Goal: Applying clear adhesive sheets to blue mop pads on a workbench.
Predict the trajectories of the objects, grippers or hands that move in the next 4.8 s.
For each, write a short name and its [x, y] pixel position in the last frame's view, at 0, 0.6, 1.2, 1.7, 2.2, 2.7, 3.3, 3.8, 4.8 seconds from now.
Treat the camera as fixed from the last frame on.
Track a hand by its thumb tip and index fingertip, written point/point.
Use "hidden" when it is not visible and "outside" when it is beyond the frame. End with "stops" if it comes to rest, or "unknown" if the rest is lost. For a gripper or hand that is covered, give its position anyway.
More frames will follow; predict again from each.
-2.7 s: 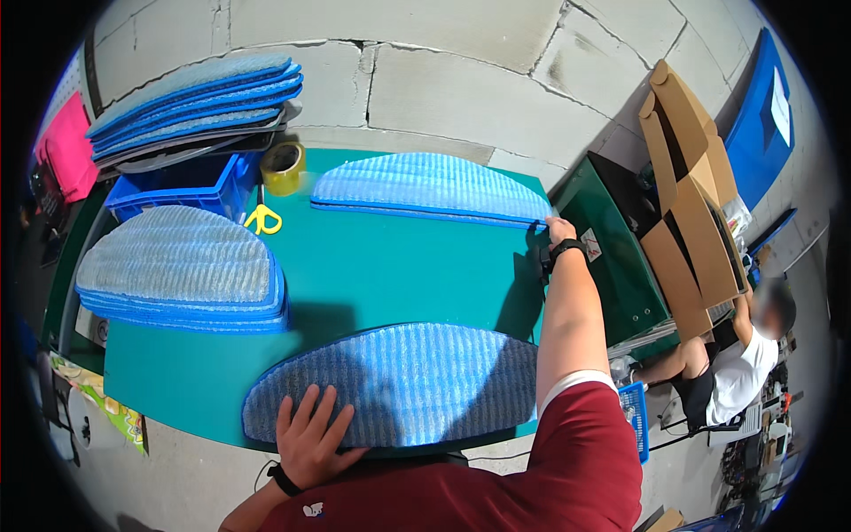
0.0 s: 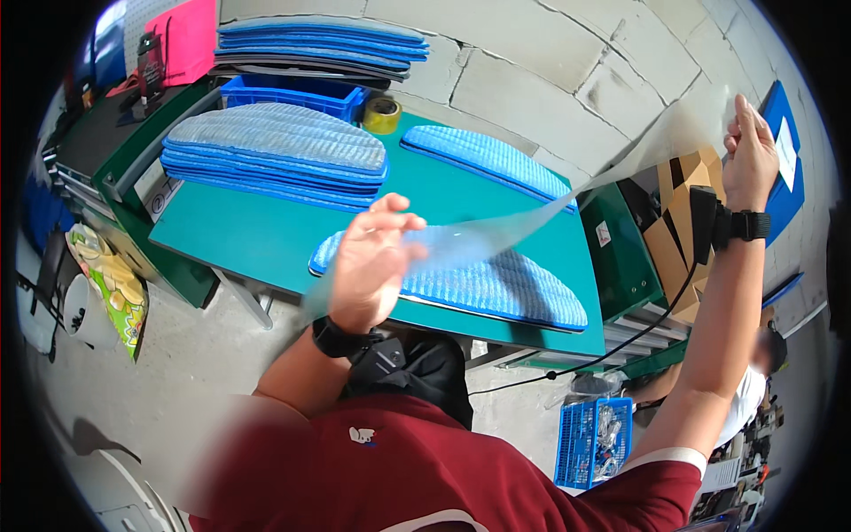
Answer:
long clear adhesive tape strip: [543, 217] [458, 238] [483, 275] [458, 282] [460, 293] [476, 298] [466, 309] [437, 300] [441, 302]
left hand: [399, 245]/[391, 218] [244, 208]/[251, 201] [288, 207]/[287, 215] [300, 229]/[297, 235] [293, 234]/[291, 239] [282, 238]/[281, 246] [286, 241]/[284, 248] [305, 251]/[301, 259] [303, 254]/[296, 261]
right hand: [742, 101]/[739, 101] [611, 264]/[604, 262] [608, 315]/[607, 312] [610, 322]/[605, 323] [605, 322]/[603, 321] [600, 321]/[598, 321] [596, 324]/[595, 324] [592, 328]/[592, 330] [589, 329]/[589, 333]

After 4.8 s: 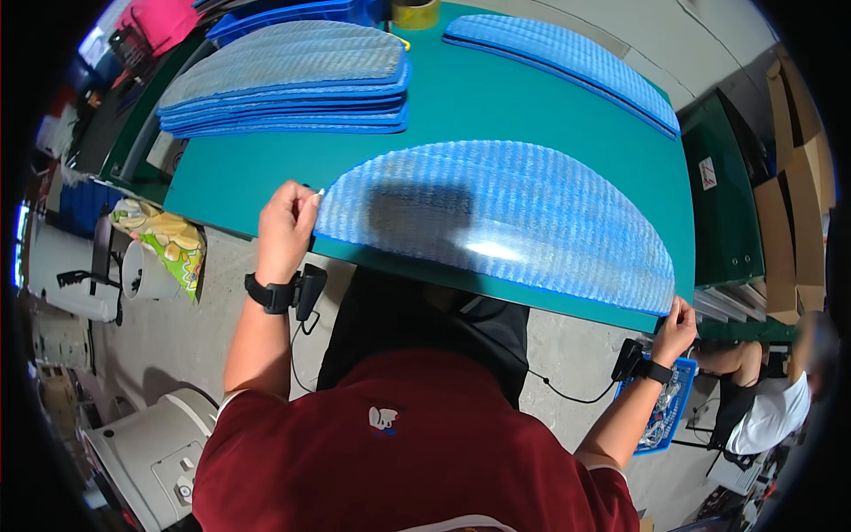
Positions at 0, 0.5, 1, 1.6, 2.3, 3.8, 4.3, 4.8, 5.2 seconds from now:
long clear adhesive tape strip: [497, 249] [487, 245] [500, 253] [535, 268] [516, 249] [511, 236] [560, 69] [549, 40] [567, 158]
left hand: [315, 197]/[308, 207] [319, 195]/[312, 203] [315, 197]/[311, 205] [304, 191]/[298, 201] [298, 191]/[293, 200] [318, 199]/[312, 203] [320, 194]/[317, 201] [296, 147]/[300, 158] [344, 148]/[332, 147]
right hand: [676, 298]/[675, 301] [699, 286]/[720, 283] [323, 285]/[326, 214] [607, 296]/[652, 275] [674, 311]/[689, 305] unknown

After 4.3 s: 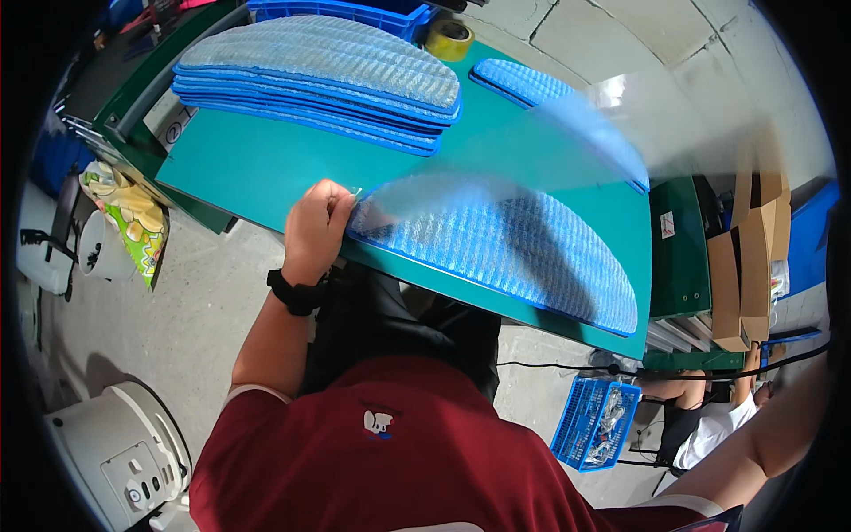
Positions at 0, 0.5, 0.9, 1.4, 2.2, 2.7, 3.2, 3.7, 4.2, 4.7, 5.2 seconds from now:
long clear adhesive tape strip: [585, 137] [609, 131] [569, 205] [531, 232] [517, 248] [506, 229] [519, 237] [524, 247] [532, 246] [514, 243] [520, 238]
left hand: [350, 198]/[343, 204] [337, 146]/[337, 158] [382, 159]/[369, 155] [367, 167]/[354, 161] [364, 182]/[351, 178] [377, 182]/[364, 178] [373, 186]/[363, 178] [362, 180]/[353, 174] [350, 175]/[344, 172] [351, 177]/[344, 174] [361, 180]/[353, 175]

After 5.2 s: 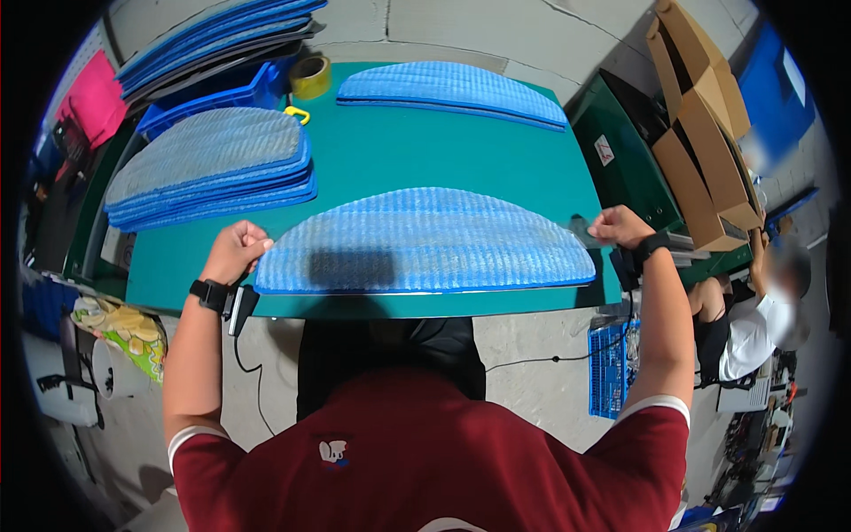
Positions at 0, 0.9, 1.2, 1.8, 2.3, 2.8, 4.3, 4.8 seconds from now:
long clear adhesive tape strip: [425, 234] [469, 64] [424, 87] [454, 171] [442, 196] [441, 203] [431, 205] [421, 203]
left hand: [270, 243]/[263, 241] [274, 239]/[268, 238] [239, 205]/[237, 208] [266, 179]/[254, 172] [275, 194]/[261, 185] [302, 236]/[286, 204] [302, 256]/[287, 216] [299, 260]/[283, 220]

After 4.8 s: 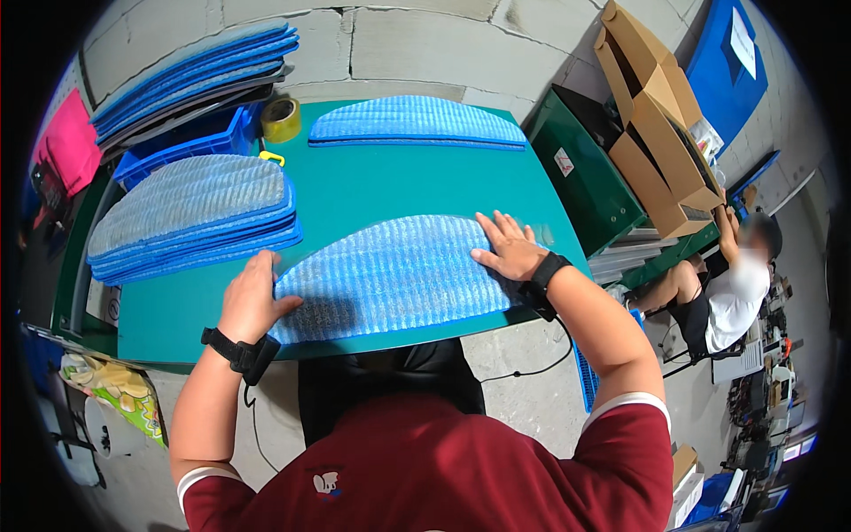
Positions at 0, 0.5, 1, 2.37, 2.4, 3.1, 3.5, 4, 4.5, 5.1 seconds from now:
long clear adhesive tape strip: [403, 237] [413, 235] [411, 231] [378, 301] [378, 301] [358, 320] [369, 321] [369, 352] [353, 380] [337, 339]
left hand: [294, 303]/[274, 266] [291, 302]/[272, 266] [249, 244]/[246, 246] [115, 434]/[113, 416] [126, 443]/[121, 424] [127, 405]/[131, 402] [130, 395]/[139, 402] [143, 402]/[151, 410] [159, 416]/[154, 413] [157, 357]/[156, 345]
right hand: [473, 256]/[483, 215] [489, 293]/[504, 247] [452, 321]/[461, 273] [487, 256]/[464, 239] [488, 255]/[466, 237] [508, 262]/[494, 250] [542, 267]/[520, 252] [572, 280]/[559, 261] [583, 299]/[579, 293] [610, 293]/[604, 283]

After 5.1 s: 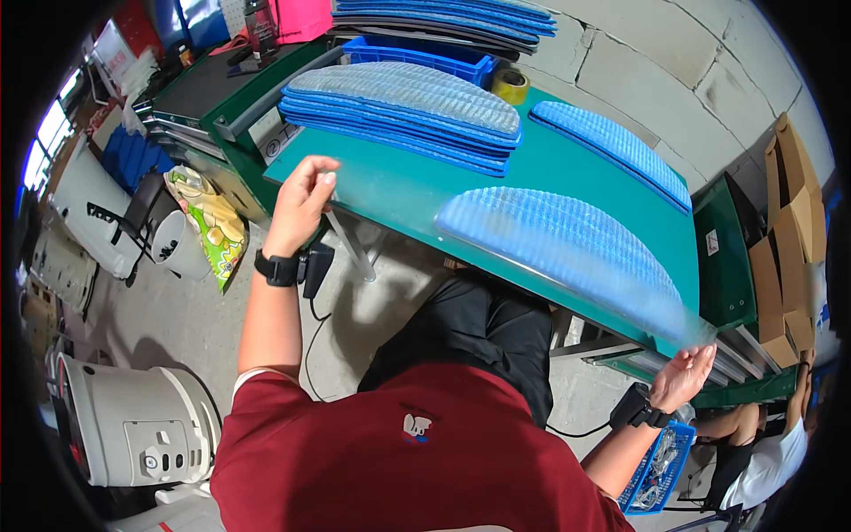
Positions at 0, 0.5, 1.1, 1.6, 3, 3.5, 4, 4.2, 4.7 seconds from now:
long clear adhesive tape strip: [519, 246] [535, 203] [531, 207] [536, 200] [532, 194] [548, 209] [559, 226] stops
left hand: [333, 175]/[336, 168] [362, 121]/[365, 114] [342, 115]/[344, 103] [351, 122]/[358, 120] [346, 116]/[344, 125] [359, 132]/[358, 134] [353, 141]/[349, 135] [349, 140]/[346, 134] [353, 144]/[350, 145]
right hand: [712, 350]/[710, 342] [729, 351]/[726, 345] [719, 291]/[714, 284] [718, 301]/[714, 295] [690, 294]/[694, 287] [683, 301]/[683, 296] [682, 296]/[682, 292] [684, 295]/[684, 291] [693, 307]/[693, 304]

